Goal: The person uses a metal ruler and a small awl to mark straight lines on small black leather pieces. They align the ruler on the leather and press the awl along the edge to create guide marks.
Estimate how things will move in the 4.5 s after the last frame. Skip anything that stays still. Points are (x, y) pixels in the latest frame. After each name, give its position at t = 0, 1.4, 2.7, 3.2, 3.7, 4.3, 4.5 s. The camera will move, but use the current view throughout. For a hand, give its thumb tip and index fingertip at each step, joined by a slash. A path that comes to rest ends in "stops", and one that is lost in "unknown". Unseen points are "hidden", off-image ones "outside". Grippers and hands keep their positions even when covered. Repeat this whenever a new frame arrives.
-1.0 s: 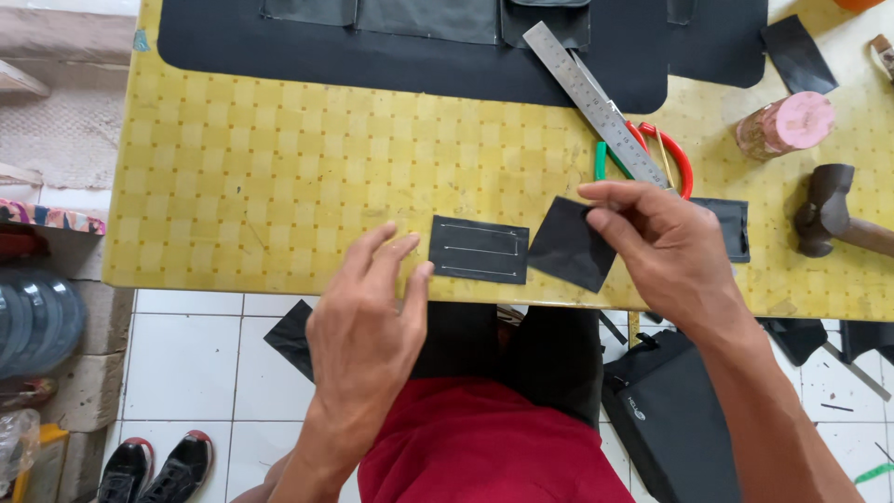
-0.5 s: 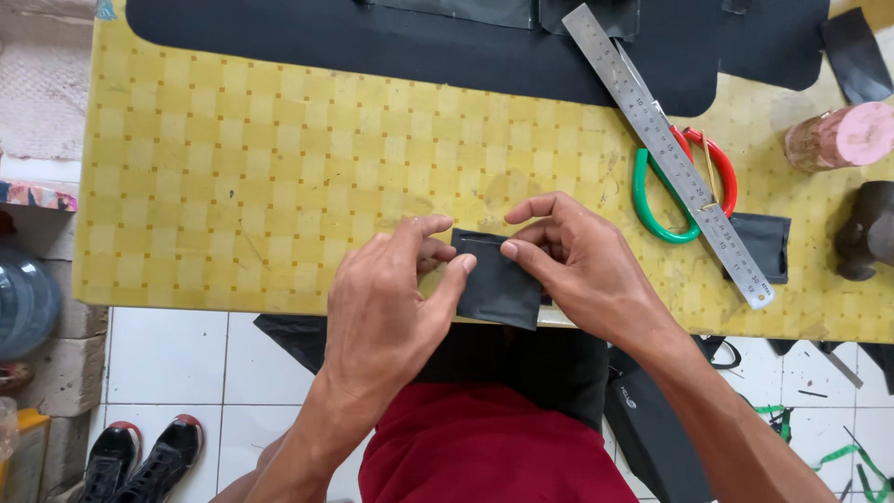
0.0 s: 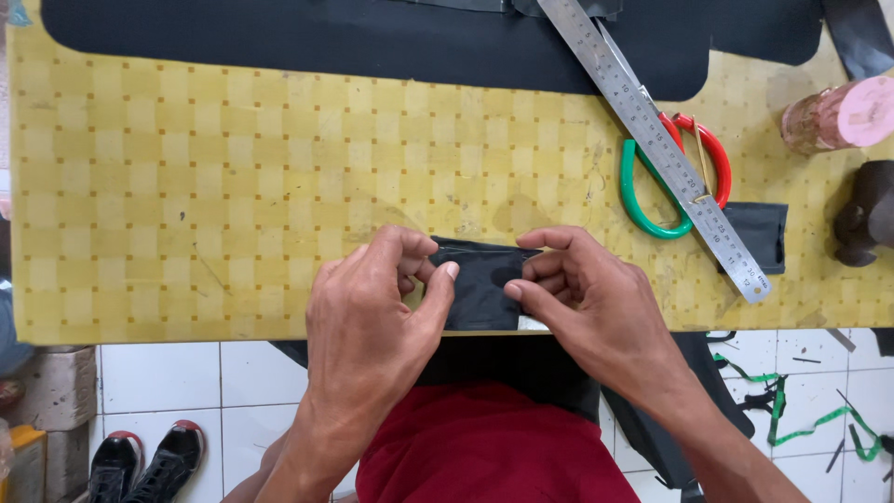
plain black leather pocket piece: (482, 289) (589, 218) (529, 268) (486, 293) (483, 295) (501, 307) (491, 313)
left hand: (445, 270)/(428, 261) (421, 269)/(424, 248) (413, 261)/(432, 236) (481, 349)/(447, 271) (451, 279)/(440, 251) (475, 328)/(444, 261) (468, 331)/(436, 277)
right hand: (511, 286)/(518, 246) (617, 238)/(635, 174) (556, 227)/(552, 176) (507, 250)/(506, 194) (555, 301)/(546, 260) (541, 329)/(550, 300) (537, 342)/(543, 314)

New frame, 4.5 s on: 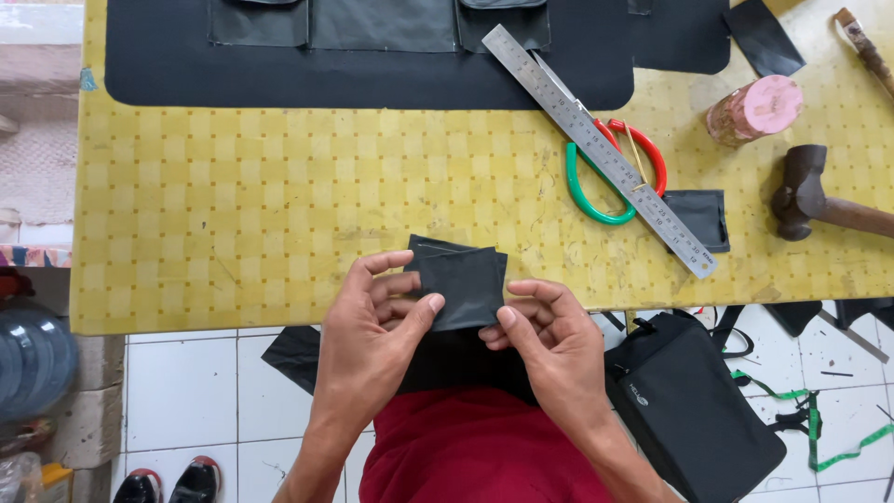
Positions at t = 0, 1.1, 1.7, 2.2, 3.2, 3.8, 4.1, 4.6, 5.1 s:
plain black leather pocket piece: (461, 289) (451, 282) stops
left hand: (440, 302)/(412, 260) (423, 281)/(409, 260) (400, 268)/(407, 257) (396, 268)/(413, 249) (392, 268)/(418, 254) (393, 269)/(420, 252) (399, 267)/(418, 252) (417, 269)/(422, 251) (416, 264)/(422, 251)
right hand: (503, 313)/(508, 290) (469, 332)/(470, 319) (466, 333)/(467, 322) (457, 334)/(459, 323) (457, 333)/(459, 323) (491, 276)/(485, 258) (488, 271)/(480, 255) (485, 276)/(480, 258) (499, 271)/(481, 258)

